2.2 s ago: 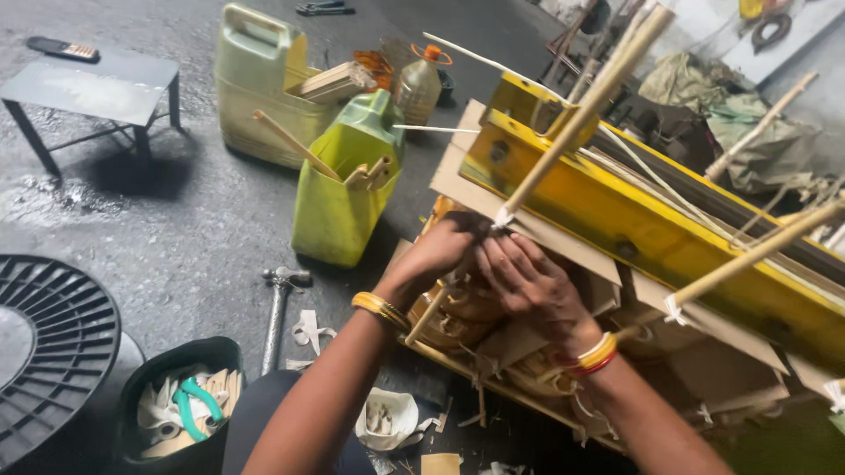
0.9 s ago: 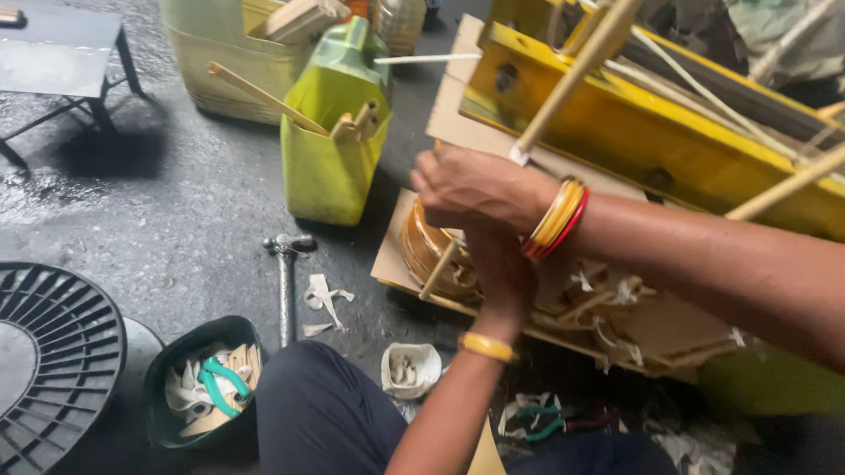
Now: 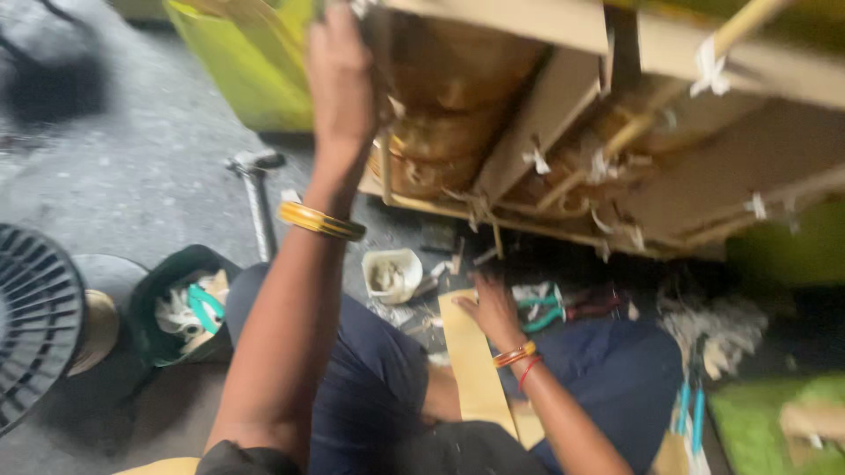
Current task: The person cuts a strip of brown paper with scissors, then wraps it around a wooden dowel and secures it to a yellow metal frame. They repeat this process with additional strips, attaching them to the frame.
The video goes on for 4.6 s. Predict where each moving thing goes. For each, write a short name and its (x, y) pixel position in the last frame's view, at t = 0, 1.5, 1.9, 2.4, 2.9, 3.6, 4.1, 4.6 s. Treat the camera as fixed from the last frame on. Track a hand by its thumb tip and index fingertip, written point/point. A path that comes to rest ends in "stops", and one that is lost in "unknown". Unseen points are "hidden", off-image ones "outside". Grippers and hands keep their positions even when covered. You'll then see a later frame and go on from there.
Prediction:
brown paper strip: (475, 372) (472, 364) (529, 344) (675, 337) (634, 363) (631, 374) (616, 367) (601, 367)
left hand: (351, 28)/(359, 27) (377, 35)/(355, 3) (384, 98)/(360, 90) (572, 361)/(574, 351) (559, 330)/(554, 317) (568, 316)/(571, 315) (568, 325)/(564, 322) (578, 335)/(575, 323)
right hand: (458, 298)/(471, 272) (494, 304)/(497, 297) (566, 282)/(569, 273) (782, 313)/(780, 307) (768, 406)/(760, 398) (768, 445)/(763, 433) (721, 424)/(714, 419) (690, 408)/(686, 404)

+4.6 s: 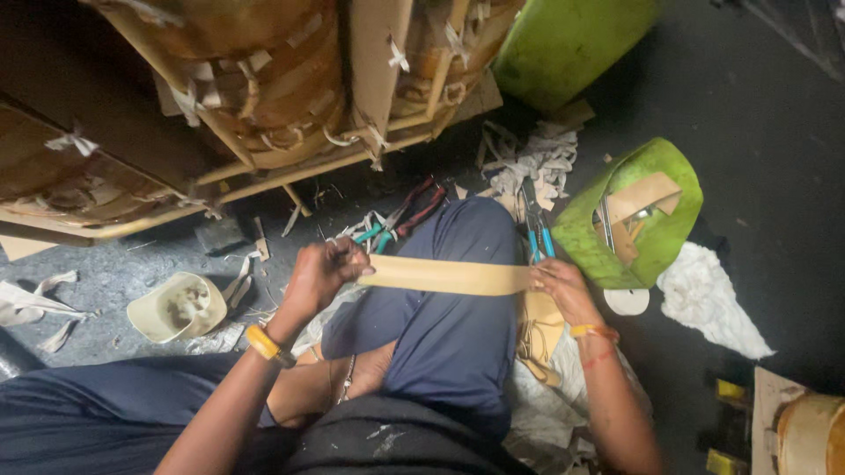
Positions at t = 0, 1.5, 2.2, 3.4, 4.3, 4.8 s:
brown paper strip: (446, 276) (445, 268) (451, 271) outside outside (155, 344)
left hand: (370, 269)/(364, 258) (332, 278)/(358, 263) (388, 278)/(398, 270) outside outside (82, 233)/(104, 209)
right hand: (536, 271)/(534, 269) (575, 264)/(570, 262) (523, 234)/(514, 220) (147, 332)/(133, 295) (171, 338)/(143, 324) (201, 258)/(162, 226)

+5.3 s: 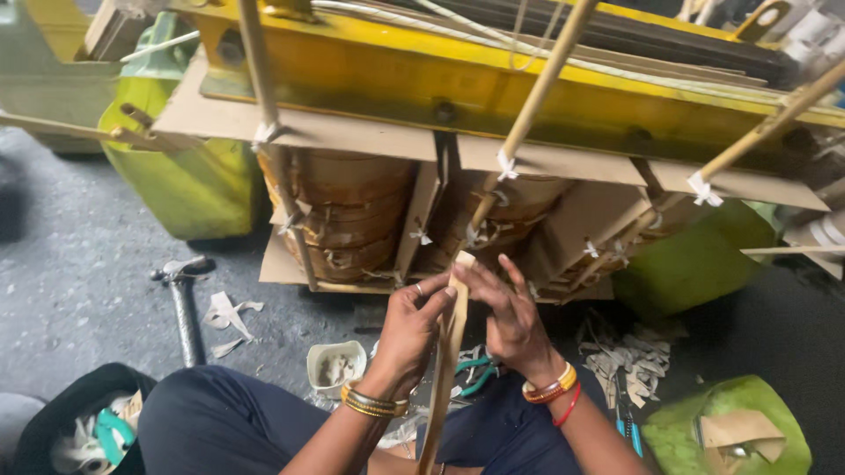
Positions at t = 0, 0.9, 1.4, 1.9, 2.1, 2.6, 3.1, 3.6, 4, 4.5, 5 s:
brown paper strip: (445, 367) (497, 279) (525, 254) (497, 236) (529, 255) (650, 273) (652, 256) (629, 274) (486, 238) (473, 315) (433, 288)
left hand: (452, 292)/(462, 278) (495, 204)/(494, 194) (464, 210)/(462, 189) (473, 219)/(470, 221) (471, 219)/(469, 211) (482, 230)/(479, 220) (483, 232)/(482, 217) (484, 231)/(478, 214) (477, 238)/(476, 243) (475, 243)/(463, 243) (479, 224)/(477, 216)
right hand: (500, 308)/(472, 280) (535, 233)/(526, 225) (525, 230)/(516, 227) (494, 216)/(487, 209) (491, 232)/(495, 217) (526, 227)/(532, 226) (527, 224)/(534, 224) (492, 242)/(509, 241) (465, 240)/(467, 252) (502, 247)/(512, 221) (503, 226)/(502, 202)

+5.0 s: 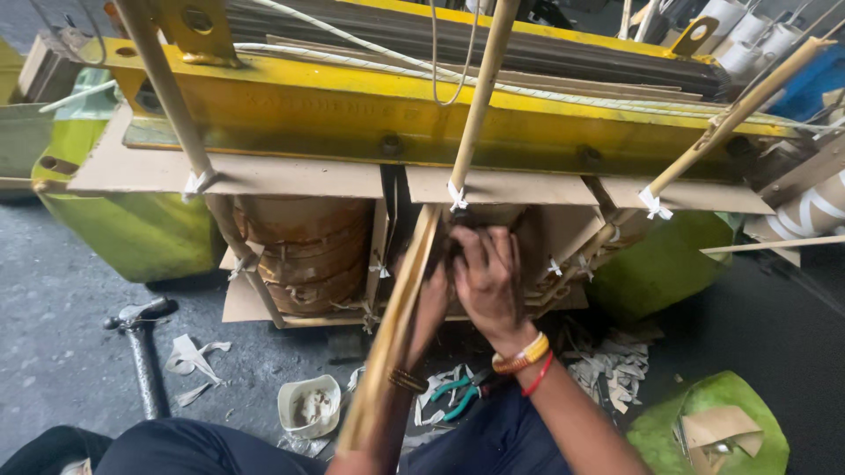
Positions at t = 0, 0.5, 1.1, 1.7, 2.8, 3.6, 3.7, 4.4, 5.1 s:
brown paper strip: (393, 323) (327, 273) (333, 276) (365, 257) (508, 257) (443, 276) (430, 272) (355, 342) (380, 319)
left hand: (439, 252)/(437, 244) (441, 252)/(440, 250) (437, 252)/(437, 234) (438, 249)/(428, 223) (441, 249)/(428, 226) (453, 261)/(439, 239) (435, 267)/(422, 262) (431, 253)/(430, 235) (433, 249)/(431, 224)
right hand: (462, 255)/(459, 232) (450, 253)/(451, 237) (461, 251)/(460, 233) (470, 273)/(467, 250) (518, 285)/(537, 260) (405, 275)/(414, 275) (377, 268)/(385, 269) (464, 246)/(465, 231) (455, 241)/(454, 226)

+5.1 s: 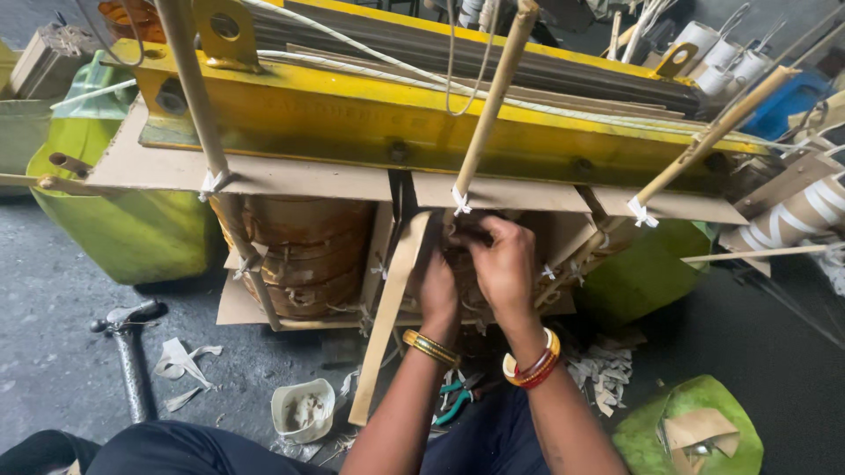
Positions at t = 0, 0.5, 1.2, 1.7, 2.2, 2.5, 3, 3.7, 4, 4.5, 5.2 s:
brown paper strip: (387, 314) (383, 292) (382, 262) (480, 235) (497, 248) (524, 263) (485, 239) (441, 344) (393, 305) (401, 300) (378, 263)
left hand: (436, 247)/(433, 223) (442, 232)/(441, 224) (443, 241)/(437, 223) (451, 238)/(438, 219) (449, 241)/(433, 211) (447, 241)/(434, 214) (444, 242)/(438, 220) (439, 254)/(440, 248) (449, 250)/(438, 231) (457, 253)/(443, 230) (447, 231)/(427, 215)
right hand: (461, 237)/(460, 223) (456, 233)/(457, 215) (469, 236)/(475, 224) (491, 263)/(506, 247) (515, 278)/(524, 248) (552, 309)/(561, 272) (492, 249)/(500, 264) (422, 319)/(435, 305) (449, 228)/(471, 222) (443, 223)/(471, 227) (467, 242)/(483, 227)

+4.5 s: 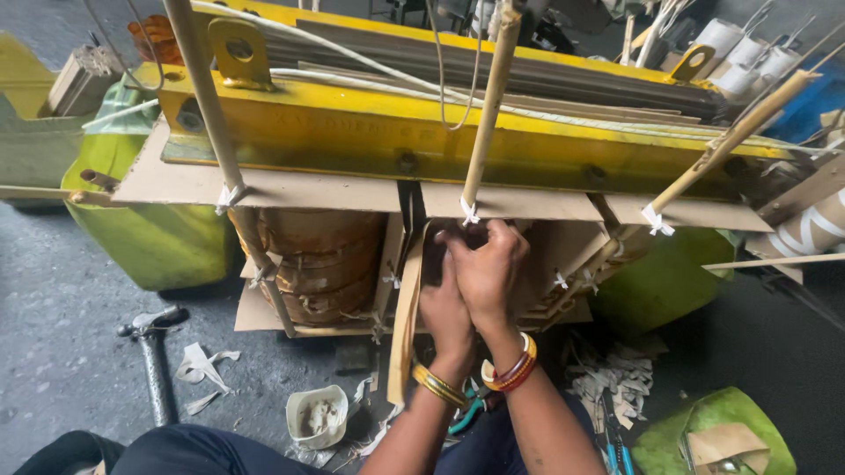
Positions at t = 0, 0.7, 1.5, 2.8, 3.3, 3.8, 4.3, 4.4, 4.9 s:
brown paper strip: (405, 310) (383, 274) (508, 261) (362, 295) (392, 266) (391, 258) (412, 241) (415, 242) (480, 243)
left hand: (462, 262)/(448, 239) (451, 242)/(432, 225) (458, 250)/(434, 227) (448, 256)/(451, 255) (445, 255)/(448, 244) (452, 258)/(454, 253) (442, 239)/(453, 241) (448, 248)/(447, 235) (454, 243)/(442, 228)
right hand: (446, 234)/(474, 237) (470, 252)/(487, 237) (506, 268)/(512, 249) (456, 241)/(478, 235) (448, 230)/(471, 233) (461, 236)/(471, 240) (477, 254)/(490, 228) (477, 252)/(492, 231) (475, 258)/(497, 244)

